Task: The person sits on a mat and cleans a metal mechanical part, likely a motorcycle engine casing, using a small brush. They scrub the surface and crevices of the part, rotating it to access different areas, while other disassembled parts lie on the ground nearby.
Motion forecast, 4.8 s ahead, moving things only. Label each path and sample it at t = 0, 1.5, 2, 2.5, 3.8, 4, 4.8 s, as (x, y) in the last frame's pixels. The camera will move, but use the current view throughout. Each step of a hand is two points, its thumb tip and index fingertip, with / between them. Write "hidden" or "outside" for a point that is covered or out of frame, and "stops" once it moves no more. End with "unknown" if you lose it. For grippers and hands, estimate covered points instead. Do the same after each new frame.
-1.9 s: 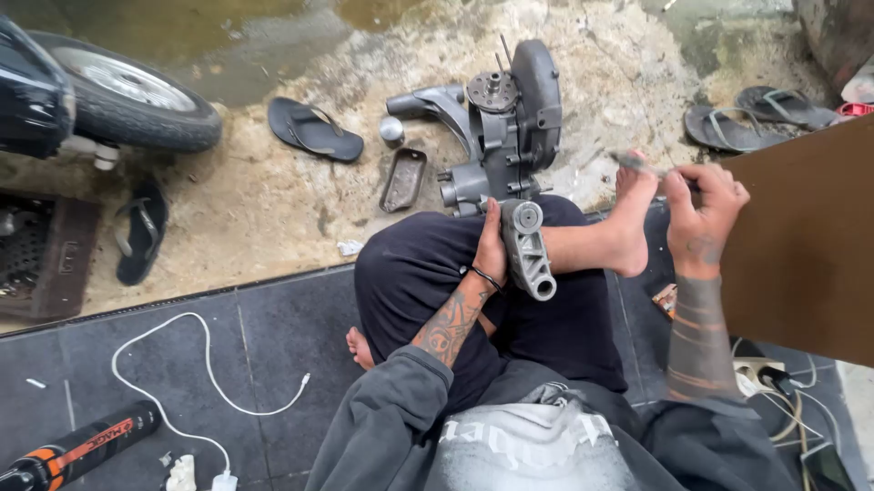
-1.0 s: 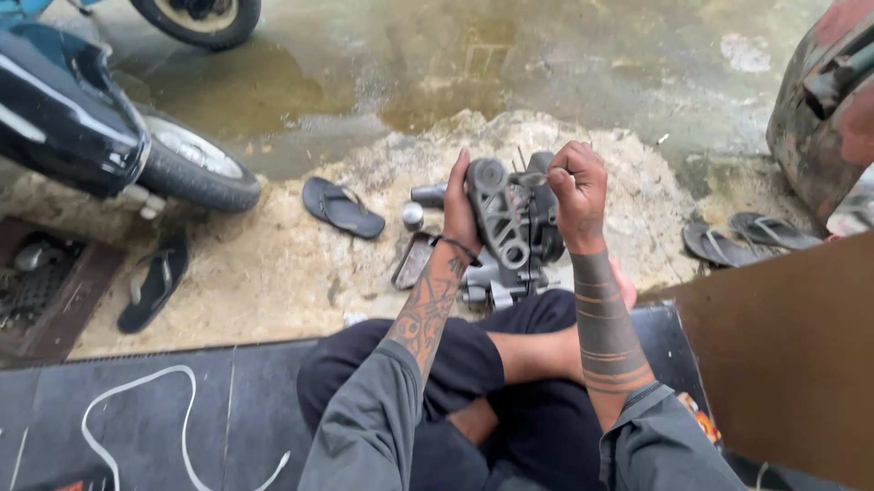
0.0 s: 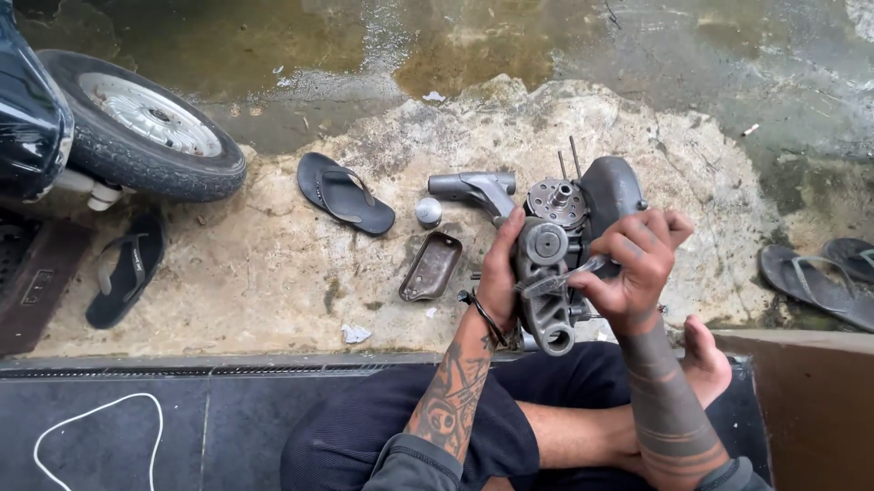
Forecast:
gray ribbed metal suspension arm: (545, 286) (560, 264) (566, 264) (562, 265) (567, 267) stops
small cleaning brush: (584, 269) (627, 213) (613, 224) (594, 235) (614, 216) (629, 203) (622, 208)
left hand: (522, 210)/(556, 246) (536, 203)/(568, 223) (537, 199)/(574, 220) (532, 201)/(565, 222) (542, 203)/(575, 218) (546, 205)/(578, 222) (549, 206)/(582, 223)
right hand: (561, 287)/(595, 263) (630, 217)/(644, 209) (608, 229)/(632, 215) (581, 243)/(610, 226) (604, 223)/(628, 213) (626, 205)/(647, 206) (623, 210)/(642, 207)

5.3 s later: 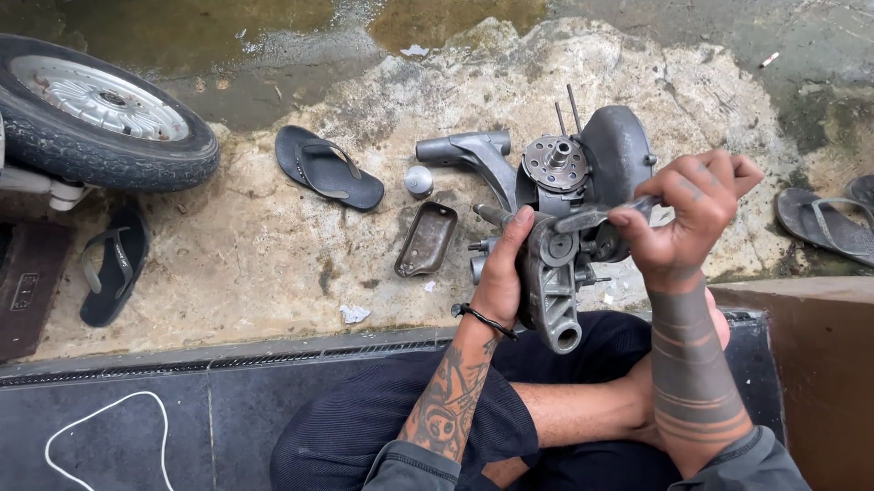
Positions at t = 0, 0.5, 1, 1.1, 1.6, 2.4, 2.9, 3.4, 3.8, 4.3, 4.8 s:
gray ribbed metal suspension arm: (553, 282) (549, 282) (549, 280) (550, 282) (550, 281) (542, 277) (539, 275) (536, 271) (545, 275) stops
small cleaning brush: (620, 210) (603, 227) (591, 237) (622, 208) (607, 220) (589, 229) (573, 244) (584, 230) (587, 228) (580, 243) (596, 224)
left hand: (527, 212)/(567, 221) (518, 210)/(556, 227) (517, 207)/(552, 231) (521, 211)/(561, 216) (520, 210)/(557, 221) (503, 203)/(541, 226) (495, 198)/(532, 222) (495, 199)/(533, 211) (506, 202)/(553, 219) (507, 200)/(544, 209) (510, 203)/(551, 217)
right hand: (615, 219)/(639, 210) (607, 231)/(630, 212) (581, 250)/(611, 220) (616, 210)/(643, 204) (604, 226)/(626, 211) (575, 238)/(609, 216) (545, 256)/(592, 234) (566, 243)/(602, 218) (577, 238)/(603, 214) (565, 258)/(597, 229) (602, 234)/(626, 213)

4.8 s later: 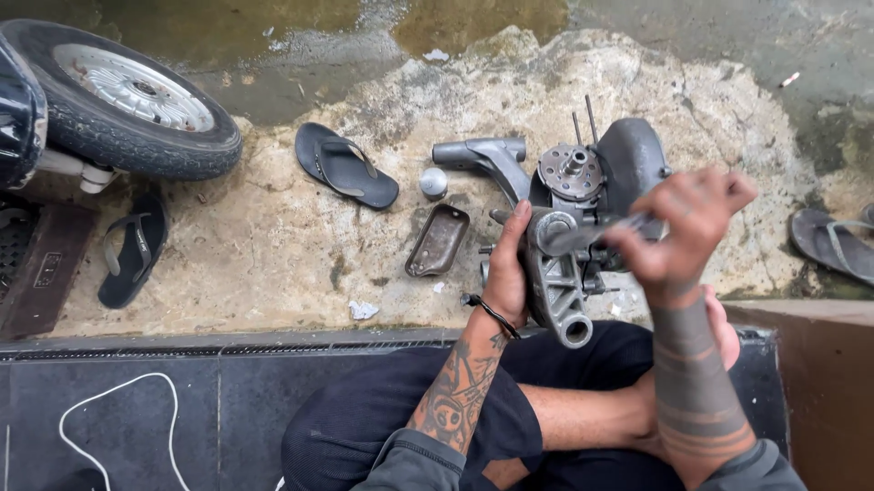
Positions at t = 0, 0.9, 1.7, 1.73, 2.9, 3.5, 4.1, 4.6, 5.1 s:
small cleaning brush: (609, 228) (595, 245) (594, 244) (594, 243) (624, 214) (630, 210) (605, 237) (619, 223) (631, 210)
right hand: (615, 238)/(639, 219) (586, 257)/(619, 234) (584, 256)/(618, 233) (596, 247)/(626, 225) (634, 221)/(653, 208) (639, 214)/(659, 206) (607, 243)/(635, 222) (628, 230)/(645, 211) (643, 217)/(664, 209)

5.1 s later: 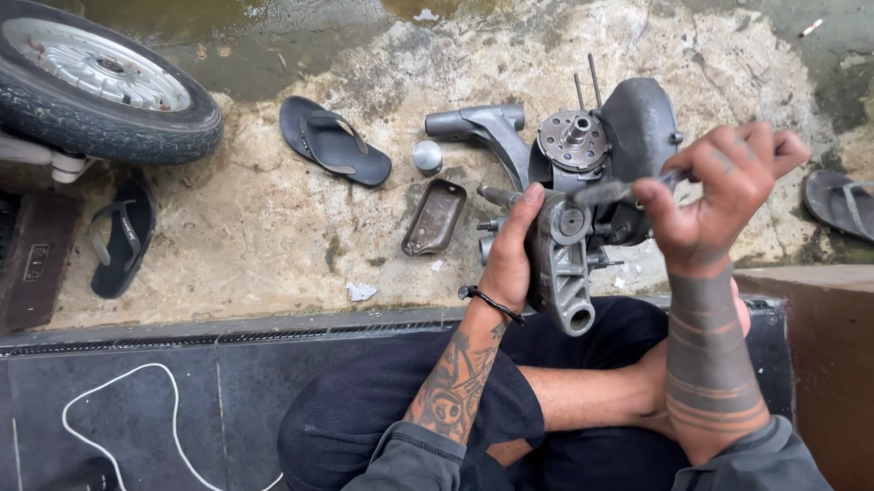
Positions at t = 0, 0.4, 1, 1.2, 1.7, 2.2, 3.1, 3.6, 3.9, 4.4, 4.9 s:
small cleaning brush: (639, 185) (608, 223) (627, 200) (599, 227) (614, 212) (628, 192) (605, 222) (631, 191) (612, 204) (637, 186) (619, 201)
right hand: (652, 194)/(675, 183) (619, 225)/(646, 197) (635, 205)/(655, 185) (588, 239)/(629, 215) (620, 220)/(643, 192) (641, 201)/(666, 182) (604, 234)/(634, 203) (646, 196)/(667, 181) (622, 210)/(645, 189) (635, 190)/(662, 184) (627, 202)/(648, 187)

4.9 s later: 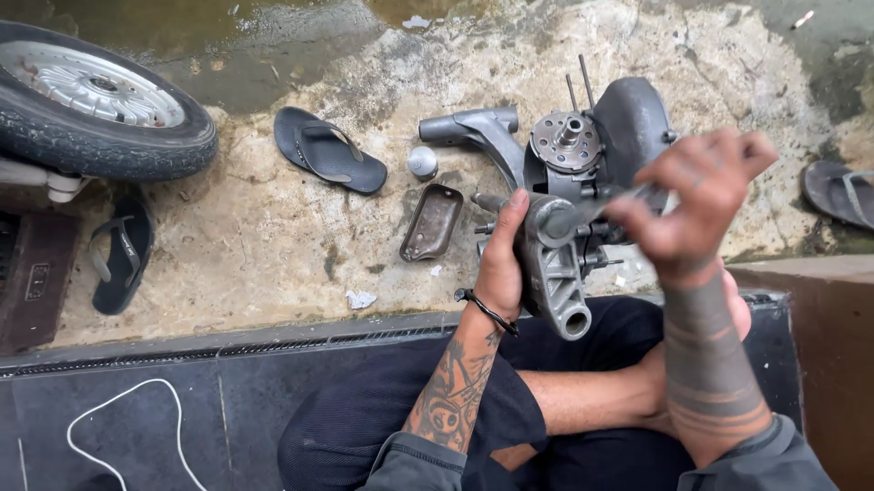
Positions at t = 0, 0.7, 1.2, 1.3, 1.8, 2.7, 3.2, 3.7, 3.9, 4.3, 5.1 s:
small cleaning brush: (612, 203) (600, 220) (631, 185) (584, 234) (605, 214) (589, 227) (592, 223) (611, 198) (618, 197) (600, 223) (610, 211)
left hand: (522, 195)/(563, 204) (503, 186)/(550, 206) (510, 189)/(558, 217) (511, 187)/(544, 208) (516, 187)/(556, 205) (519, 190)/(554, 213) (520, 190)/(561, 204) (507, 188)/(551, 211) (506, 190)/(552, 216) (507, 187)/(546, 206) (518, 190)/(561, 208)
right hand: (619, 205)/(641, 188) (605, 231)/(636, 199) (629, 203)/(649, 187) (573, 247)/(613, 219) (607, 223)/(638, 196) (582, 236)/(617, 209) (591, 232)/(625, 201) (621, 205)/(648, 187) (628, 201)/(650, 185) (596, 237)/(631, 202) (618, 220)/(638, 194)

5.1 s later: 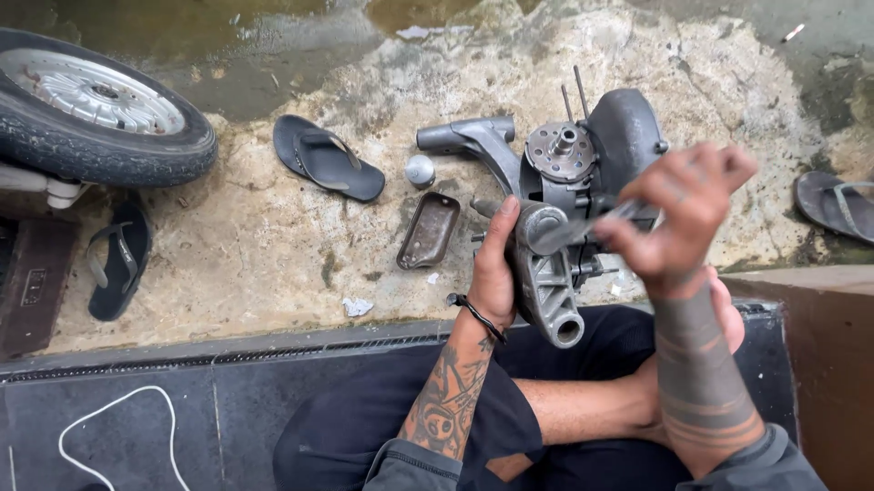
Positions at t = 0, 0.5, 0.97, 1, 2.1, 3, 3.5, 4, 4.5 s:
small cleaning brush: (601, 221) (622, 200) (592, 224) (606, 210) (610, 209) (614, 195) (566, 235) (577, 230) (608, 189)
left hand: (511, 200)/(554, 217) (516, 202)/(562, 212) (503, 201)/(544, 222) (503, 202)/(549, 225) (522, 207)/(564, 219) (499, 205)/(555, 235) (491, 205)/(519, 210) (490, 200)/(525, 217) (489, 198)/(542, 225)
right hand: (608, 230)/(629, 203) (628, 204)/(651, 195) (597, 227)/(625, 206) (613, 212)/(634, 195) (614, 214)/(637, 197) (613, 191)/(637, 194) (570, 243)/(594, 214) (575, 237)/(599, 210) (614, 188)/(636, 188)

